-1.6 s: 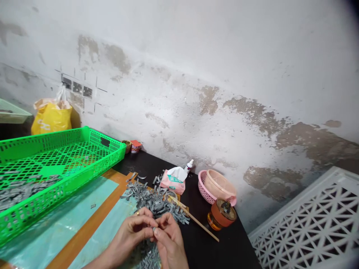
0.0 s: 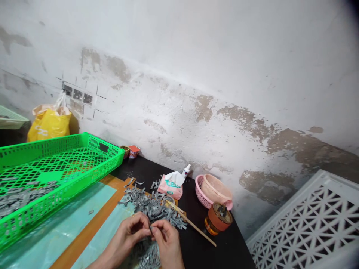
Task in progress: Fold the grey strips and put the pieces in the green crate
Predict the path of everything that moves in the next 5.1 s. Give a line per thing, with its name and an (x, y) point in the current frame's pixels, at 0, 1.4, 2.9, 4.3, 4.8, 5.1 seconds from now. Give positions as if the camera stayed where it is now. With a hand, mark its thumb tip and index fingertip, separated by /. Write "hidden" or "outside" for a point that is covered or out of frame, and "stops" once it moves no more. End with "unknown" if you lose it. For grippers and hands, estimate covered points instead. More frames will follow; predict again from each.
grey strip: hidden (154, 229) (152, 229) (154, 232) (156, 235) (154, 237)
left hand: (151, 228)/(146, 234) (137, 254)/(137, 259) (152, 224)/(153, 226) (154, 224)/(156, 230) (155, 229)/(154, 233) (155, 234)/(153, 237)
right hand: (152, 228)/(150, 230) (159, 227)/(156, 229) (157, 232)/(156, 231) (153, 232)/(159, 232) (158, 238)/(158, 235) (156, 242)/(157, 239)

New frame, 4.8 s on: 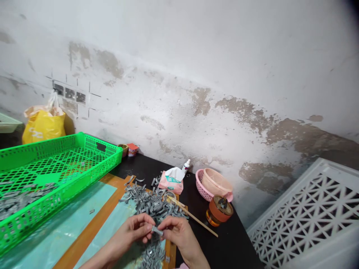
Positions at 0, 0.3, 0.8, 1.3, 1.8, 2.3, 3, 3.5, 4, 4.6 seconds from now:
grey strip: (157, 231) (155, 233) (156, 236) (156, 236) (153, 236) (154, 221) (155, 226) (151, 230) (152, 229) (155, 229)
left hand: (156, 225)/(155, 228) (156, 230)/(154, 233) (159, 231)/(156, 237) (159, 231)/(157, 237) (158, 230)/(154, 235) (154, 230)/(157, 225) (156, 230)/(152, 229) (158, 235)/(155, 229) stops
right hand: (159, 234)/(159, 230) (157, 237)/(158, 234) (155, 238)/(158, 237) (155, 238)/(158, 237) (151, 238)/(153, 237) (157, 229)/(159, 229) (156, 229)/(155, 229) (153, 236)/(156, 232) (154, 231)/(161, 227) (156, 229)/(162, 227)

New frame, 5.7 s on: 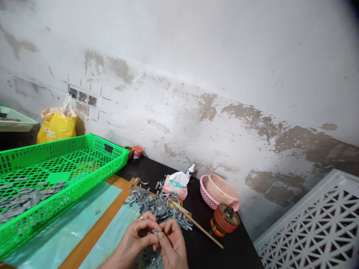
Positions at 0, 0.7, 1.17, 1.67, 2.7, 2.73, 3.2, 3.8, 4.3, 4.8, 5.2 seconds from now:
grey strip: hidden hidden hidden hidden hidden hidden (153, 239) (159, 229) stops
left hand: (162, 237)/(161, 236) (158, 233)/(155, 237) (157, 231)/(153, 237) (156, 225)/(154, 235) unknown
right hand: (162, 233)/(164, 236) (159, 234)/(168, 233) (156, 235)/(157, 231) (157, 230)/(157, 233) (153, 242)/(144, 239) (154, 240)/(145, 238) (153, 241)/(155, 242) (159, 235)/(162, 233) (160, 234)/(162, 231) (158, 235)/(161, 234) (157, 236)/(160, 236)

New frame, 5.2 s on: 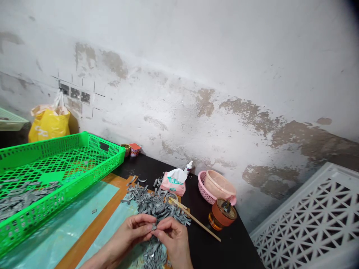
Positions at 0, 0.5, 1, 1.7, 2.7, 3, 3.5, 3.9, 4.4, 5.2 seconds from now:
grey strip: (154, 227) (154, 227) (153, 229) (153, 233) (153, 236) (155, 241) (155, 242) (156, 242) (156, 241) (153, 240)
left hand: (155, 226)/(154, 221) (155, 225)/(154, 222) (155, 228)/(153, 224) (156, 229)/(154, 230) (154, 231)/(152, 227) (155, 237)/(152, 233) (157, 238)/(153, 234) (158, 241)/(154, 238) (159, 238)/(153, 236) (157, 234)/(150, 233)
right hand: (155, 233)/(158, 233) (154, 232)/(158, 233) (153, 235)/(156, 235) (151, 236)/(155, 234) (157, 242)/(155, 242) (157, 245)/(157, 245) (154, 247)/(160, 241) (154, 245)/(159, 241) (153, 242)/(159, 239) (151, 242)/(156, 241)

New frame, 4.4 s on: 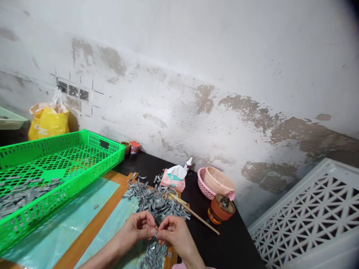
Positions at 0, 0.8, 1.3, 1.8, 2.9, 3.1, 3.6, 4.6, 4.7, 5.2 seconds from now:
grey strip: (156, 234) (153, 234) (154, 232) (156, 221) (158, 219) (157, 215) (157, 222) stops
left hand: (159, 231)/(153, 229) (157, 228)/(150, 226) (156, 227)/(151, 226) (153, 218)/(150, 217) (156, 222)/(157, 224) (156, 217)/(156, 221) (154, 221)/(156, 226) (158, 222)/(160, 222) stops
right hand: (153, 235)/(160, 232) (151, 235)/(157, 234) (156, 232)/(158, 236) (162, 219)/(161, 215) (156, 222)/(163, 222) (156, 222)/(160, 216) (163, 220)/(161, 222) (158, 225)/(162, 220) (158, 224)/(162, 220) (158, 227)/(163, 221)

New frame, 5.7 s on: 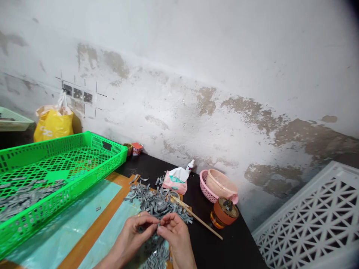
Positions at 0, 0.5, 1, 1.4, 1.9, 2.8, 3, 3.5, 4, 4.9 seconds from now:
grey strip: (159, 223) (159, 227) (158, 229) (158, 230) (159, 230) (156, 235) (156, 235) (156, 231) stops
left hand: (158, 224)/(163, 226) (160, 227)/(160, 232) (161, 229)/(158, 232) (161, 231)/(155, 234) (162, 231)/(160, 228) (159, 235)/(158, 235) (160, 234)/(160, 235) (159, 231)/(160, 231) (158, 228)/(161, 229) (157, 231)/(160, 229)
right hand: (157, 230)/(163, 223) (160, 230)/(166, 224) (160, 231)/(168, 226) (159, 231)/(168, 225) (161, 231)/(168, 224) (159, 235)/(164, 229) (159, 237)/(166, 229) (158, 231)/(160, 228) (159, 228)/(157, 227) (160, 231)/(164, 227)

